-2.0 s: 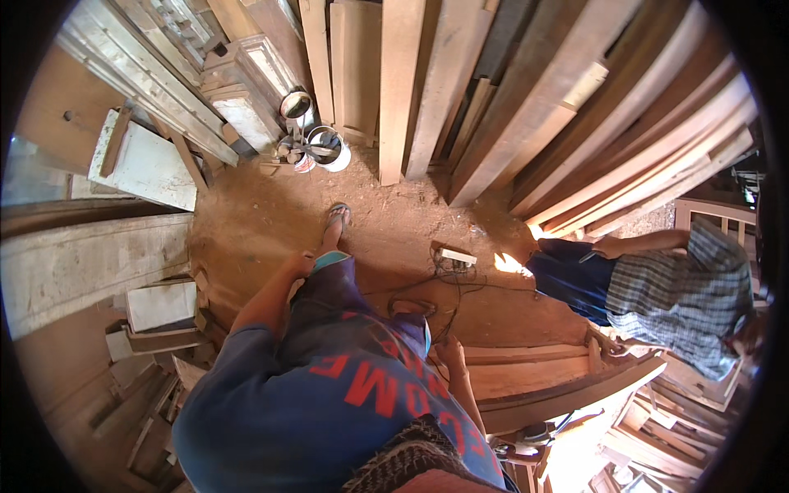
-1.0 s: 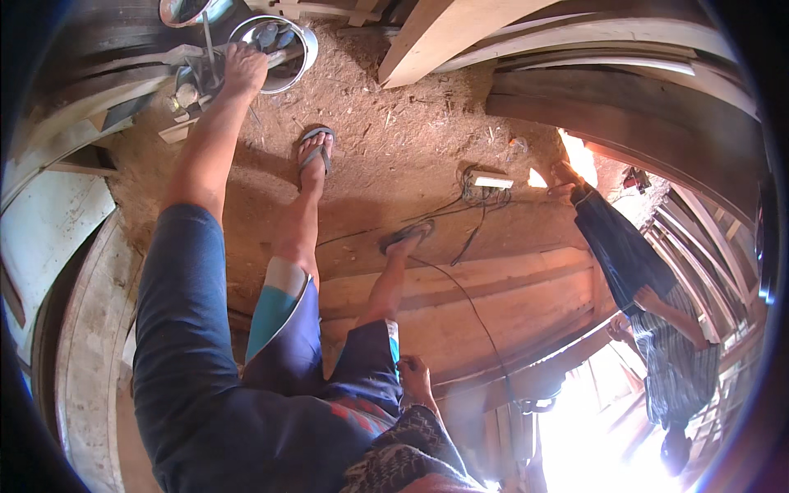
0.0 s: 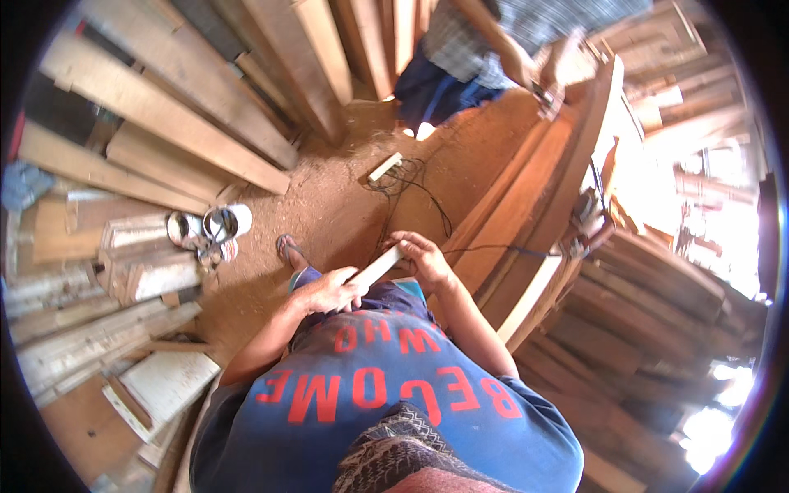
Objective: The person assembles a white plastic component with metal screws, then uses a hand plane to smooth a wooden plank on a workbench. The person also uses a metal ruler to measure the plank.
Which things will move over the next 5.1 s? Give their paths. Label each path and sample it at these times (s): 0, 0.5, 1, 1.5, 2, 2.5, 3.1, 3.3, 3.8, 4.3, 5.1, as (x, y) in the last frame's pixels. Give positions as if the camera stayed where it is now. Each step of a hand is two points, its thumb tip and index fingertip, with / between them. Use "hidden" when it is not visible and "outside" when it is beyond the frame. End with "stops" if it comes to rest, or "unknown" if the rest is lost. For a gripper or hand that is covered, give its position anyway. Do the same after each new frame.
translucent white plastic case lid with hang tab: (365, 277) (438, 284) (487, 236) (479, 249) (484, 249) (540, 256) (508, 265) (506, 264) (514, 264) (513, 266) (525, 267)
translucent white plastic drill bit case tube: (392, 256) (494, 243) (473, 256) (484, 245) (489, 246) (536, 286) (549, 313) (540, 307) (550, 303) (548, 296) (539, 296)
left hand: (362, 292)/(361, 289) (431, 295)/(429, 289) (498, 241)/(499, 252) (502, 272)/(502, 245) (513, 275)/(514, 252) (543, 287)/(536, 271) (512, 293)/(505, 280) (511, 291)/(503, 279) (518, 290)/(511, 279) (517, 291)/(510, 281) (532, 291)/(522, 286)
right hand: (403, 243)/(394, 238) (520, 237)/(513, 228) (496, 237)/(484, 229) (487, 250)/(465, 247) (476, 253)/(463, 254) (523, 306)/(526, 285) (530, 311)/(539, 307) (526, 307)/(534, 303) (534, 304)/(540, 302) (533, 301)/(537, 299) (530, 312)/(522, 302)

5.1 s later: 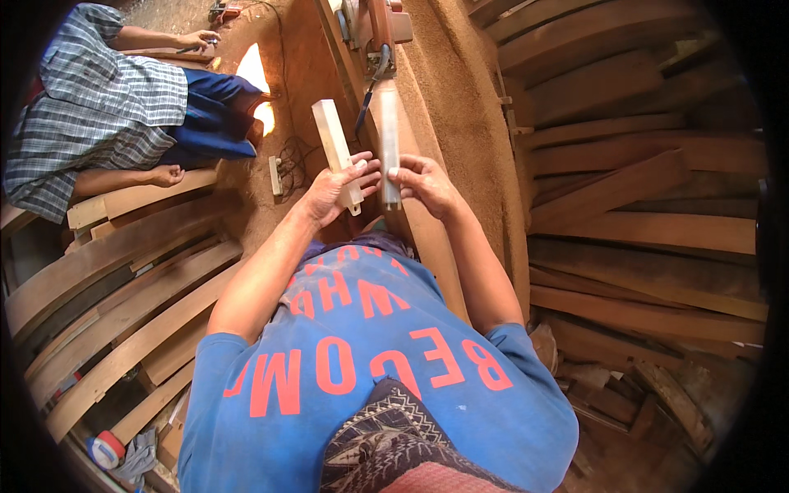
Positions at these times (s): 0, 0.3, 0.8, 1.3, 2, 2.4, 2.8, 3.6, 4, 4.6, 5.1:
translucent white plastic case lid with hang tab: (335, 150) (284, 181) (229, 242) (222, 253) (214, 261) (215, 261) (217, 256) (179, 297) (199, 288) (205, 284) (209, 270)
translucent white plastic drill bit case tube: (390, 145) (323, 192) (266, 246) (257, 248) (256, 257) (254, 255) (253, 244) (215, 270) (230, 265) (230, 266) (239, 255)
left hand: (361, 161)/(372, 155) (321, 190)/(330, 179) (264, 239)/(268, 232) (253, 244)/(258, 240) (239, 249)/(245, 244) (237, 247)/(244, 242) (237, 246)/(243, 229) (223, 282)/(205, 244) (223, 268)/(214, 245) (223, 268)/(227, 244) (234, 258)/(238, 241)
right hand: (392, 172)/(385, 168) (356, 211)/(346, 209) (310, 261)/(308, 249) (301, 264)/(300, 260) (298, 264)/(300, 269) (306, 261)/(308, 264) (298, 277)/(295, 264) (297, 253)/(283, 248) (305, 253)/(300, 248) (312, 257)/(308, 261) (314, 270)/(315, 263)

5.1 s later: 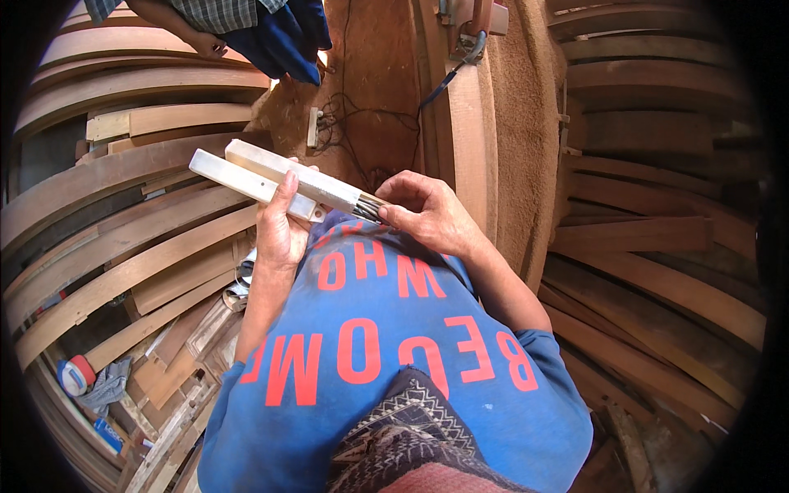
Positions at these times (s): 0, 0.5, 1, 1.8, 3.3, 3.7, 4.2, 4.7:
translucent white plastic case lid with hang tab: (253, 185) (254, 173) (247, 165) (274, 169) (270, 164) (263, 162) stops
translucent white plastic drill bit case tube: (293, 175) (300, 165) (298, 159) (298, 157) (291, 148) (286, 149) stops
dark twist drill bit: hidden hidden hidden hidden (376, 152) (380, 142) (432, 111) (454, 115)
bunch of metal drill bits: (369, 207) (372, 204) (374, 207) (375, 194) (362, 165) (357, 154) (353, 150) (344, 146)
left hand: (289, 175)/(294, 160) (295, 164)/(296, 155) (304, 158)/(298, 149) (315, 168)/(318, 142) (298, 146)/(308, 140) (297, 140)/(307, 138) (293, 140)/(299, 138) (289, 139)/(294, 141)
right hand: (383, 208)/(383, 201) (388, 200)/(387, 198) (383, 198)/(374, 197) (397, 213)/(395, 190) (402, 169)/(399, 157) (417, 146)/(418, 141) (449, 142)/(451, 138) (457, 136)/(457, 130)

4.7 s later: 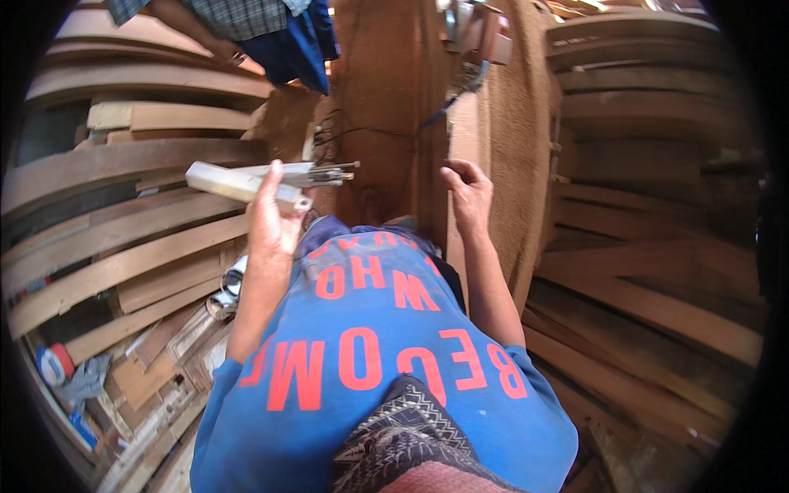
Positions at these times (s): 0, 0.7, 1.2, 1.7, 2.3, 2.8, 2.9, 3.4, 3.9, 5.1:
translucent white plastic case lid with hang tab: (245, 187) (244, 190) (244, 188) (248, 182) (243, 179) (236, 186) (237, 185) (241, 190) (237, 197) (225, 197)
translucent white plastic drill bit case tube: (271, 175) (271, 177) (273, 179) (279, 176) (269, 164) (261, 171) (261, 170) (268, 181) (265, 184) (260, 188)
dark twist drill bit: (440, 150) (462, 153) stops
bunch of metal drill bits: (329, 175) (328, 179) (332, 182) (340, 195) (345, 196) (342, 207) (342, 207) (342, 221) (342, 228) (333, 222)
left hand: (276, 164)/(282, 165) (273, 167)/(279, 166) (276, 169)/(283, 169) (286, 172)/(294, 169) (290, 176)/(296, 163) (282, 184)/(293, 162) (280, 185)/(292, 164) (287, 196)/(294, 171) (281, 202)/(290, 175) (274, 199)/(277, 182)
right hand: (443, 170)/(444, 164) (466, 171)/(470, 168) (462, 175)/(472, 170) (343, 219)/(337, 174) (358, 182)/(345, 190) (357, 185)/(342, 209) (353, 189)/(339, 210) (345, 206)/(337, 212) (347, 208)/(336, 222) (343, 218)/(331, 220)

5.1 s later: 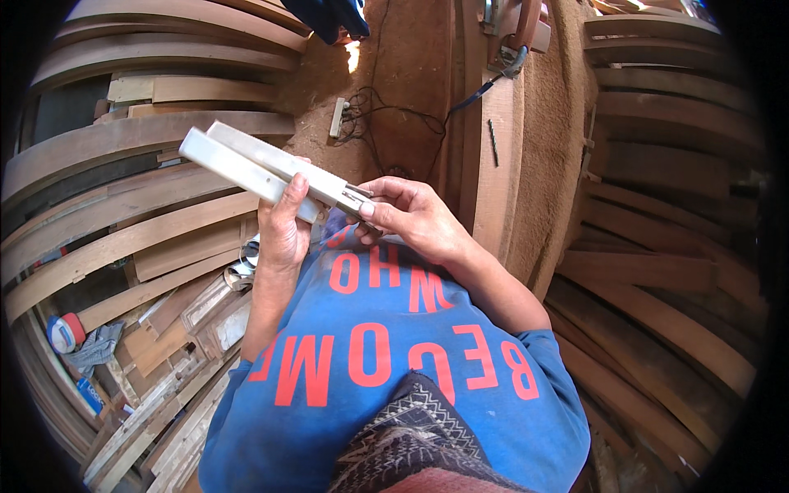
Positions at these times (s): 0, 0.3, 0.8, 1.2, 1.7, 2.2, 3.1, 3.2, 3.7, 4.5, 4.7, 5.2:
translucent white plastic case lid with hang tab: (244, 171) (255, 158) (259, 158) (259, 157) (263, 155) (266, 153) (263, 139) (264, 139) (273, 141) (275, 153) stops
translucent white plastic drill bit case tube: (281, 164) (286, 151) (286, 148) (283, 141) (291, 148) (288, 144) (291, 133) (293, 134) (299, 137) (305, 147) stops
left hand: (295, 175)/(300, 157) (313, 170)/(309, 159) (315, 170)/(320, 159) (316, 164)/(318, 158) (316, 160)/(320, 155) (323, 163)/(321, 158) (315, 148)/(308, 129) (315, 148)/(310, 131) (321, 152)/(313, 134) (318, 162)/(323, 140) (315, 161)/(320, 139) (322, 162)/(319, 139)
right hand: (368, 200)/(354, 201) (367, 203)/(352, 210) (376, 181)/(360, 207) (363, 194)/(352, 196) (373, 182)/(357, 187) (371, 184)/(356, 200) (375, 189)/(356, 192) (376, 189)/(357, 193) (377, 189)/(358, 198) (375, 208)/(359, 202) (381, 206)/(360, 206) (385, 216)/(360, 204)

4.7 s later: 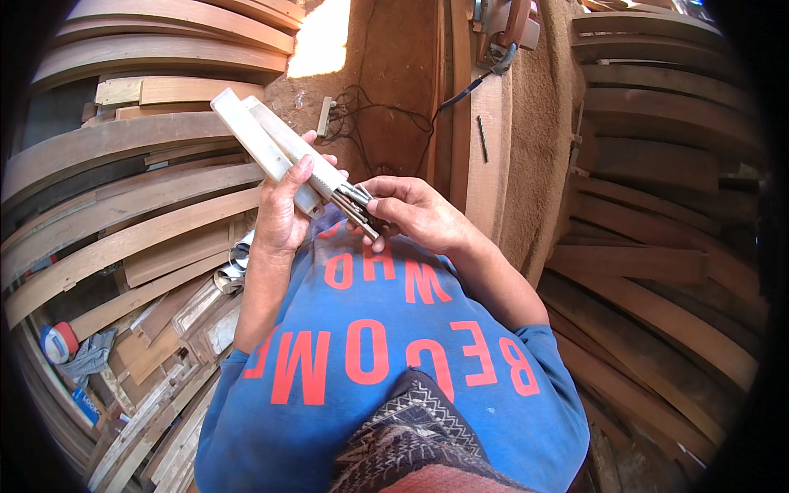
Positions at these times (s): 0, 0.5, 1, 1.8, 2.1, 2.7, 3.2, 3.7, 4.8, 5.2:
translucent white plastic case lid with hang tab: (265, 149) (264, 149) (273, 133) (270, 131) (263, 136) (259, 144) (256, 140) (250, 137) (258, 145) (262, 147)
translucent white plastic drill bit case tube: (293, 145) (292, 145) (305, 126) (303, 125) (296, 125) (290, 129) (289, 128) (280, 127) (283, 131) (291, 134)
left hand: (306, 159)/(310, 138) (313, 161)/(308, 137) (335, 156)/(327, 132) (318, 149)/(328, 128) (311, 153)/(325, 122) (298, 156)/(316, 119) (300, 151)/(316, 123) (292, 139)/(302, 124) (300, 155)/(312, 120) (315, 166)/(321, 127)
right hand: (373, 203)/(351, 204) (377, 214)/(352, 202) (359, 183)/(352, 207) (369, 173)/(348, 211) (365, 175)/(344, 204) (368, 187)/(347, 206) (359, 194)/(343, 204) (362, 199)/(345, 206) (365, 190)/(351, 182) (366, 184)/(360, 187)

